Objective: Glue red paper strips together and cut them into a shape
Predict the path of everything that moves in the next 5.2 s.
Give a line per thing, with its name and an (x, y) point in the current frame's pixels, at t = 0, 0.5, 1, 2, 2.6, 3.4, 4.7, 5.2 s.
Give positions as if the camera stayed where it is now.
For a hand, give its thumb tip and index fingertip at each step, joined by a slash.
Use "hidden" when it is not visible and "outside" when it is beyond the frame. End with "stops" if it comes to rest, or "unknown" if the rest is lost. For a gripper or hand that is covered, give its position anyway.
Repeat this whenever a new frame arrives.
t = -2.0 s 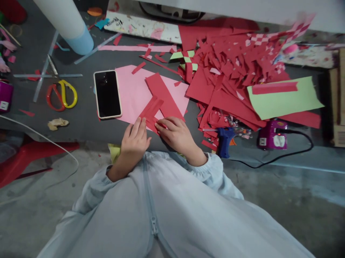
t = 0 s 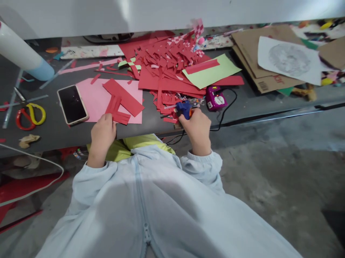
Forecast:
blue hot glue gun: (184, 108) (163, 102) (138, 110) (123, 113) (122, 113) (124, 113) (131, 99) (132, 98)
left hand: (114, 123)/(113, 120) (121, 124)/(114, 120) (112, 119)/(113, 120) (110, 122)/(114, 121) (110, 122)/(114, 121) (110, 122)/(114, 121) (112, 121)/(114, 120) (113, 125)/(117, 122)
right hand: (182, 116)/(189, 114) (163, 115)/(164, 111) (142, 118)/(149, 123) (126, 120)/(138, 129) (126, 119)/(139, 130) (127, 119)/(138, 128) (137, 103)/(144, 116) (138, 103)/(145, 115)

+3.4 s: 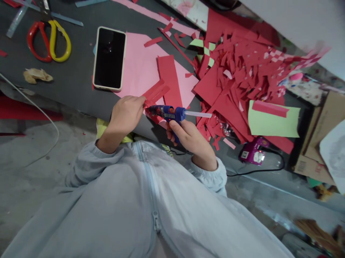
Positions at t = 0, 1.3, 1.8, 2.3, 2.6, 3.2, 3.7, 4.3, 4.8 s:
blue hot glue gun: (171, 114) (197, 108) (199, 108) (191, 109) (195, 110) (197, 113) (199, 112) (218, 100) (211, 90)
left hand: (141, 105)/(143, 105) (143, 106)/(144, 104) (142, 112)/(147, 108) (141, 114)/(146, 110) (143, 118)/(148, 112) (143, 123)/(150, 116) (144, 127)/(153, 119) (138, 115)/(146, 111) (137, 115)/(145, 111)
right hand: (167, 120)/(168, 134) (199, 115)/(187, 128) (199, 115)/(189, 128) (192, 117)/(184, 129) (196, 118)/(184, 127) (198, 121)/(185, 128) (199, 120)/(186, 128) (219, 108)/(198, 113) (214, 96)/(192, 106)

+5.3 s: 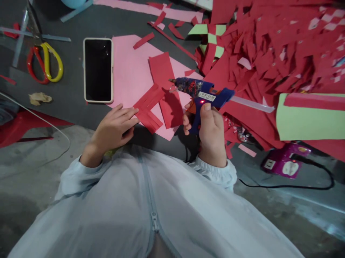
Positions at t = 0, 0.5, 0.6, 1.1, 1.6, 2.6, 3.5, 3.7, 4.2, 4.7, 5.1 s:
blue hot glue gun: (203, 93) (200, 96) (202, 95) (203, 96) (203, 98) (200, 100) (199, 100) (198, 100) (201, 101) (179, 114) (176, 115)
left hand: (131, 128)/(140, 123) (134, 129)/(143, 120) (136, 129)/(144, 120) (141, 129)/(146, 116) (146, 131)/(149, 118) (147, 137)/(149, 116) (149, 133)/(149, 114) (156, 132)/(153, 112) (152, 128)/(144, 109) stops
right hand: (206, 102)/(184, 112) (205, 104)/(184, 115) (208, 104)/(185, 113) (209, 104)/(187, 112) (207, 104)/(187, 114) (204, 106)/(186, 118) (201, 107)/(185, 119) (202, 108)/(185, 118) (206, 108)/(185, 117) (180, 120)/(174, 133) (174, 123)/(173, 137)

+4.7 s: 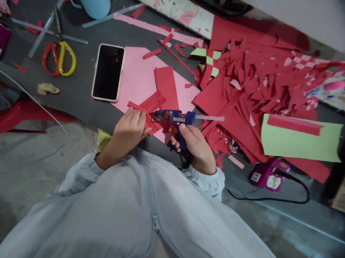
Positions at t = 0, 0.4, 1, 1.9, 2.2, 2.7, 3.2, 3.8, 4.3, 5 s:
blue hot glue gun: (178, 118) (175, 119) (175, 120) (210, 108) (212, 106) (210, 108) (208, 108) stops
left hand: (152, 129)/(144, 112) (152, 128)/(144, 113) (152, 128)/(145, 112) (147, 128)/(146, 115) (146, 127)/(149, 115) (150, 128)/(147, 112) (149, 128)/(149, 114) (150, 127)/(146, 115) (143, 120)/(143, 116) (130, 117)/(138, 111)
right hand: (179, 123)/(172, 136) (173, 126)/(170, 141) (174, 127)/(171, 141) (215, 115)/(192, 123) (215, 115)/(193, 121) (212, 116)/(191, 122) stops

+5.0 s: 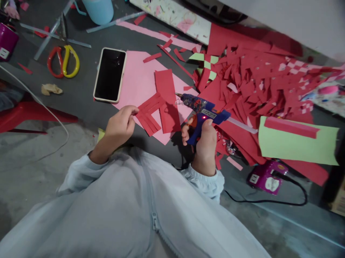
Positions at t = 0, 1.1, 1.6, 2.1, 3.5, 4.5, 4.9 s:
blue hot glue gun: (204, 110) (204, 111) (204, 111) (204, 112) (170, 124) stops
left hand: (130, 117)/(138, 112) (136, 122)/(142, 121) (134, 122)/(144, 122) (138, 121)/(146, 117) (139, 119)/(142, 114) stops
right hand: (210, 117)/(188, 125) (210, 118)/(188, 123) (209, 118)/(187, 123) (208, 119)/(187, 125) (169, 130)/(167, 144) stops

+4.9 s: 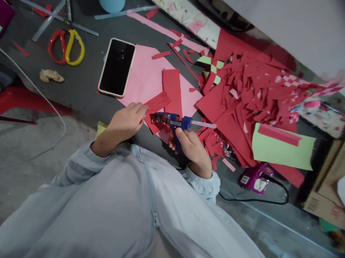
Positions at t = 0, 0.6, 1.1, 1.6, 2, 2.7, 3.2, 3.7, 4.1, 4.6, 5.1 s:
blue hot glue gun: (176, 122) (174, 121) (176, 123) (198, 116) (197, 116) (195, 117) (194, 117) (193, 117) (193, 116) (193, 116) (198, 115)
left hand: (143, 117)/(146, 113) (143, 117)/(146, 112) (144, 117)/(146, 112) (143, 123)/(146, 115) (143, 123)/(147, 113) (145, 125)/(147, 113) (145, 127)/(147, 115) (143, 128)/(146, 124) (142, 129)/(148, 124) (144, 124)/(148, 111) (146, 129)/(154, 115)
right hand: (175, 128)/(170, 142) (173, 128)/(169, 144) (177, 127)/(171, 140) (200, 122)/(184, 128) (199, 123)/(183, 131) (198, 123)/(182, 132) (197, 123)/(182, 133) (196, 123)/(181, 133) (195, 124)/(180, 133) (195, 124)/(181, 131) (199, 124)/(182, 130)

